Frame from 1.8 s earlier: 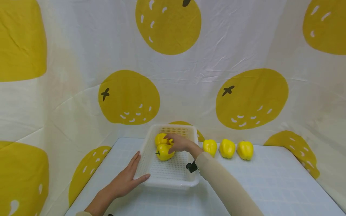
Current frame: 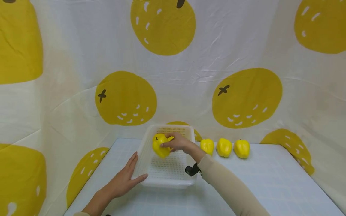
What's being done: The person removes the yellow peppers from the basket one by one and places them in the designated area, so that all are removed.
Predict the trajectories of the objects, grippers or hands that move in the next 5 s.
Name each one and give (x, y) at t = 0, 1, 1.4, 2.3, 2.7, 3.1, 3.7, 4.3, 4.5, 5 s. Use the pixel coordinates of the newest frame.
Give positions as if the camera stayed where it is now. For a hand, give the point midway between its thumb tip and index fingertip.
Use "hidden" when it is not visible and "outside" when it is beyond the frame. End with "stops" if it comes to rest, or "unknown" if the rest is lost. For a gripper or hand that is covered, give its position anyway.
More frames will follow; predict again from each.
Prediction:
yellow bell pepper: (161, 146) (181, 148) (188, 148) (208, 159) (208, 167) (208, 169) stops
right hand: (162, 144) (183, 144) (192, 143) (212, 156) (212, 164) (212, 166) (212, 167) (213, 167) (215, 165) (216, 155)

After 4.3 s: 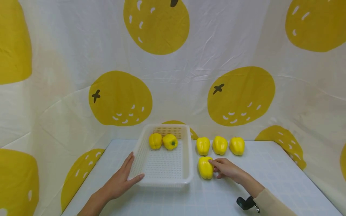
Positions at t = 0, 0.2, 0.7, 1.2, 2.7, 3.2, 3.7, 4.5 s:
yellow bell pepper: (170, 142) (170, 142) (170, 142) (170, 142) (170, 147) (169, 147) (170, 132) (185, 133)
right hand: (210, 165) (211, 163) (212, 153) (192, 142) (171, 146) (170, 147) (172, 131) (188, 131)

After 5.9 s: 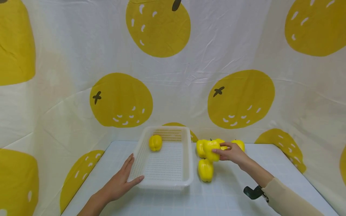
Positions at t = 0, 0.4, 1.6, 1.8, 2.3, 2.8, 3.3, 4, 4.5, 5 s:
yellow bell pepper: (212, 151) (219, 154) (224, 168) stops
right hand: (217, 149) (225, 154) (230, 168) (229, 169) (230, 172) (233, 166) (230, 154) (203, 149) (183, 149) (171, 143)

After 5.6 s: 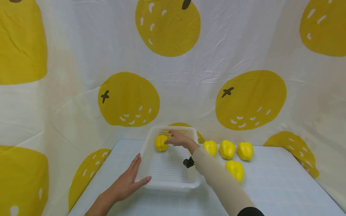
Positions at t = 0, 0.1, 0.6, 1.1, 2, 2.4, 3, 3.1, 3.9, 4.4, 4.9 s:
yellow bell pepper: (161, 143) (161, 143) (161, 143) (159, 146) (168, 137) (179, 138) (197, 144) (199, 145) (222, 148) (241, 152) (254, 161)
right hand: (166, 138) (165, 139) (161, 141) (159, 145) (168, 136) (179, 137) (198, 143) (200, 144) (223, 147) (242, 150) (257, 161)

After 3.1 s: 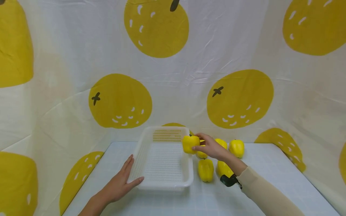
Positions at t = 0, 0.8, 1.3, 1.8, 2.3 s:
yellow bell pepper: (191, 144) (213, 146) (231, 149) (244, 158) (246, 169)
right hand: (192, 143) (214, 145) (232, 148) (247, 158) (249, 167)

